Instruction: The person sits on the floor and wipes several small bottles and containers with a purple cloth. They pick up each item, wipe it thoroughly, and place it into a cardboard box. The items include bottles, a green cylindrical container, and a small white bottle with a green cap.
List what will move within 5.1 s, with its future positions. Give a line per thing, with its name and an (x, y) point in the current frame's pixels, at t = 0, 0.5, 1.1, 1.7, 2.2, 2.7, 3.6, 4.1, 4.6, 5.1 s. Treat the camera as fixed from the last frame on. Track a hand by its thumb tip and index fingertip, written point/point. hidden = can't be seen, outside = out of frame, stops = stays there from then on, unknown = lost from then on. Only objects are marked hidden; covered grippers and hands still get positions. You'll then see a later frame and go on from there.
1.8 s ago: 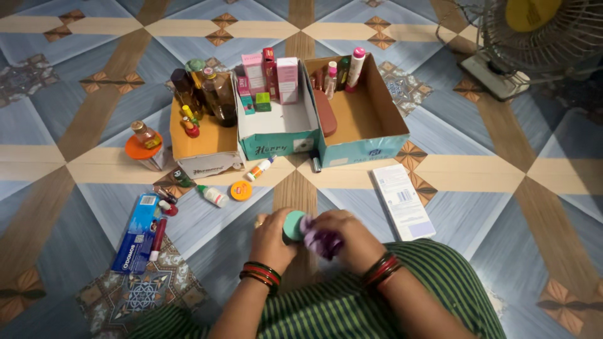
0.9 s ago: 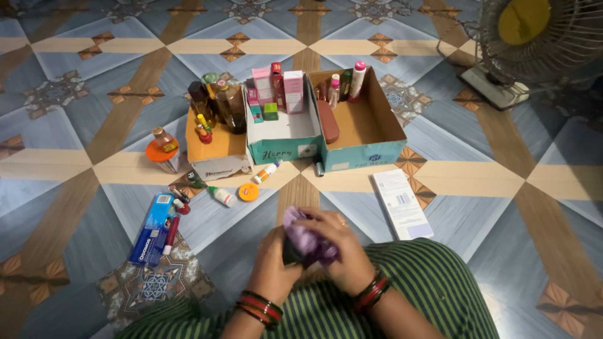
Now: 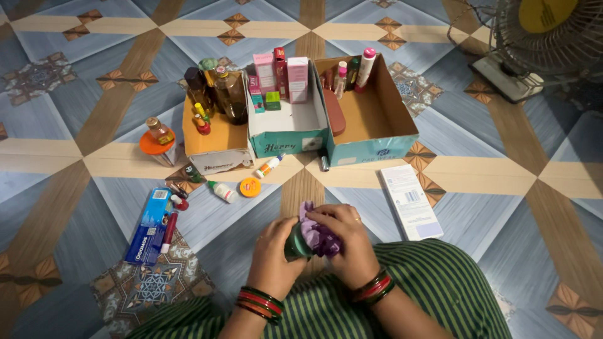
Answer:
green cylindrical container: (298, 242) (301, 241) (296, 241) (292, 240) (293, 241) (292, 240) (291, 240) (291, 240) (292, 237) (289, 233)
purple cloth: (318, 233) (327, 233) (308, 257) (310, 253) (312, 250) (309, 251) (309, 245) (308, 251) (319, 248) (303, 246)
left hand: (304, 255)/(296, 217) (308, 256)/(300, 221) (304, 249)/(298, 215) (292, 252)/(296, 217) (300, 253)/(297, 218) (294, 252)/(296, 217) (297, 253)/(294, 217) (292, 255)/(294, 217) (294, 254)/(295, 215) (304, 251)/(297, 221)
right hand: (323, 247)/(305, 214) (330, 246)/(315, 216) (311, 265)/(298, 234) (311, 266)/(301, 236) (310, 263)/(303, 232) (305, 269)/(300, 233) (308, 262)/(300, 229) (302, 267)/(300, 233) (314, 260)/(308, 229) (299, 258)/(295, 216)

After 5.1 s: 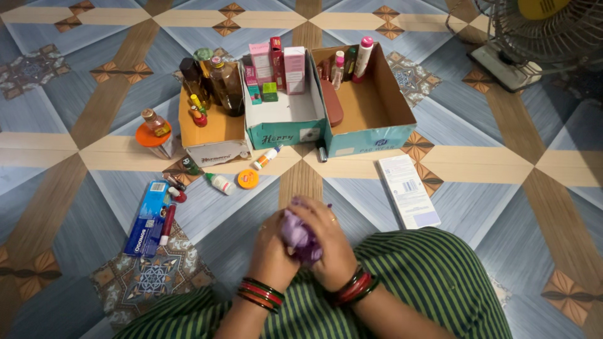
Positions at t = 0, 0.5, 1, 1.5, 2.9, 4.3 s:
green cylindrical container: (287, 225) (284, 222) (302, 241) (281, 217) (281, 223) hidden
purple cloth: (301, 236) (316, 222) (327, 214) (305, 222) (305, 228) (287, 241)
left hand: (302, 243)/(295, 212) (289, 225)/(281, 205) (292, 219)/(296, 207) (292, 220)/(265, 198) (291, 224)/(280, 205) (301, 231)/(285, 214)
right hand: (297, 248)/(293, 207) (311, 226)/(308, 198) (323, 213)/(305, 212) (304, 230)/(299, 206) (302, 232)/(304, 193) (293, 252)/(283, 218)

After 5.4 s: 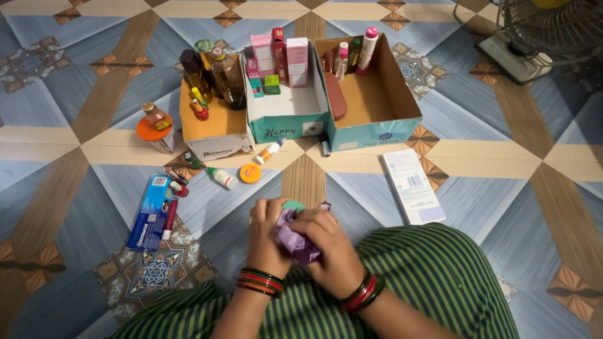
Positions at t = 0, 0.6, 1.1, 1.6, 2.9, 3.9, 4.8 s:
green cylindrical container: (292, 210) hidden hidden (274, 219) (293, 209) (299, 218) (293, 210)
purple cloth: (299, 237) (307, 223) (310, 223) (306, 228) (336, 224) (328, 238) (306, 241)
left hand: (301, 234)/(289, 202) (300, 240)/(292, 201) (314, 240)/(301, 201) (278, 217)/(271, 192) (288, 206)/(276, 182) (314, 226)/(286, 195) (301, 229)/(280, 193)
right hand: (303, 251)/(296, 223) (314, 234)/(307, 207) (308, 232)/(305, 209) (307, 230)/(303, 203) (326, 210)/(321, 208) (323, 209)/(308, 222) (296, 255)/(292, 225)

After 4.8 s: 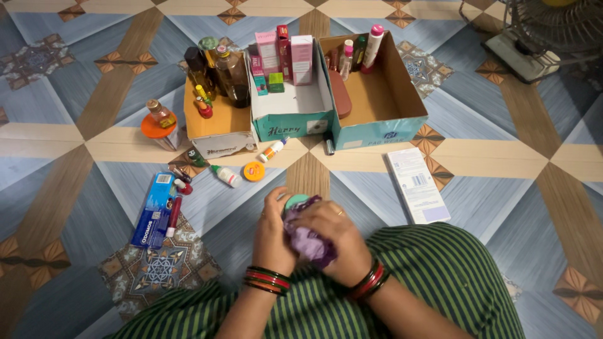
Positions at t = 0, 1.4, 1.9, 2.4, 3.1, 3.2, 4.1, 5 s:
green cylindrical container: (296, 206) hidden (305, 219) (302, 214) (291, 200) (295, 202) (303, 208) (283, 210)
purple cloth: (309, 237) (308, 228) (334, 207) (327, 216) (314, 239) (319, 232) (335, 217) (309, 219)
left hand: (304, 226)/(283, 190) (311, 229)/(292, 194) (316, 221)/(285, 191) (309, 217)/(298, 188) (295, 204)/(272, 170) (304, 208)/(274, 173) (310, 216)/(283, 195) (290, 211)/(279, 196)
right hand: (300, 252)/(296, 222) (302, 239)/(295, 204) (326, 208)/(321, 193) (320, 212)/(314, 193) (323, 210)/(298, 216) (330, 203)/(308, 206) (333, 193)/(312, 200) (303, 228)/(302, 194)

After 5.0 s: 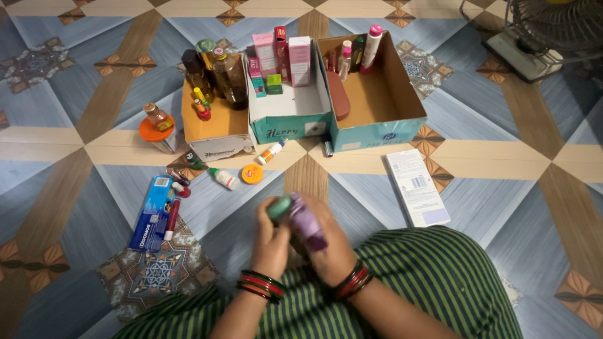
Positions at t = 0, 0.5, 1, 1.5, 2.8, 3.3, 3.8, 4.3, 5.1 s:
green cylindrical container: (282, 213) (279, 216) (291, 162) (358, 90) (368, 53) (361, 61) stops
purple cloth: (306, 222) (316, 231) (376, 149) (401, 150) (390, 145) (371, 146) (354, 161) (350, 169) (319, 191)
left hand: (288, 214)/(277, 199) (279, 205)/(261, 192) (304, 169)/(285, 139) (364, 97)/(362, 63) (368, 68)/(373, 44) (301, 160)/(296, 139) (199, 187)/(184, 174) (234, 196)/(230, 189) (311, 205)/(310, 186)
right hand: (300, 232)/(299, 198) (304, 215)/(300, 212) (384, 130)/(368, 133) (415, 131)/(398, 128) (402, 129)/(383, 129) (380, 126)/(365, 135) (355, 142)/(344, 151) (349, 151)/(342, 158) (319, 189)/(317, 176)

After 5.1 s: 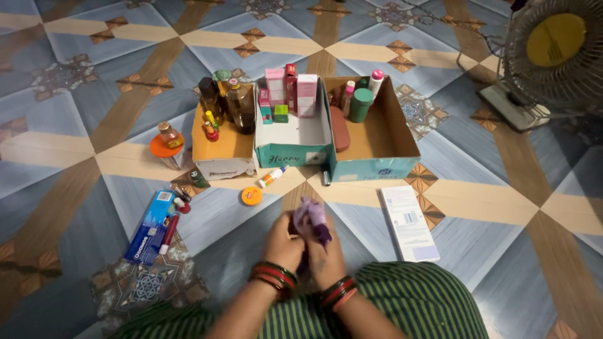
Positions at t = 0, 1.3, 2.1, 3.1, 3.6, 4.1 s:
purple cloth: (312, 222) (325, 217) (320, 215) (297, 213) (306, 211) (320, 230)
small white bottle with green cap: hidden (302, 206) (298, 206) (283, 203) (289, 206) (300, 208)
left hand: (304, 235)/(305, 215) (307, 215)/(297, 196) (300, 211)/(300, 202) (287, 220)/(282, 194) (298, 218)/(290, 199) (307, 214)/(297, 197)
right hand: (311, 220)/(311, 207) (319, 199)/(315, 206) (314, 206)/(311, 199) (294, 220)/(291, 207) (305, 212)/(303, 197) (316, 209)/(305, 211)

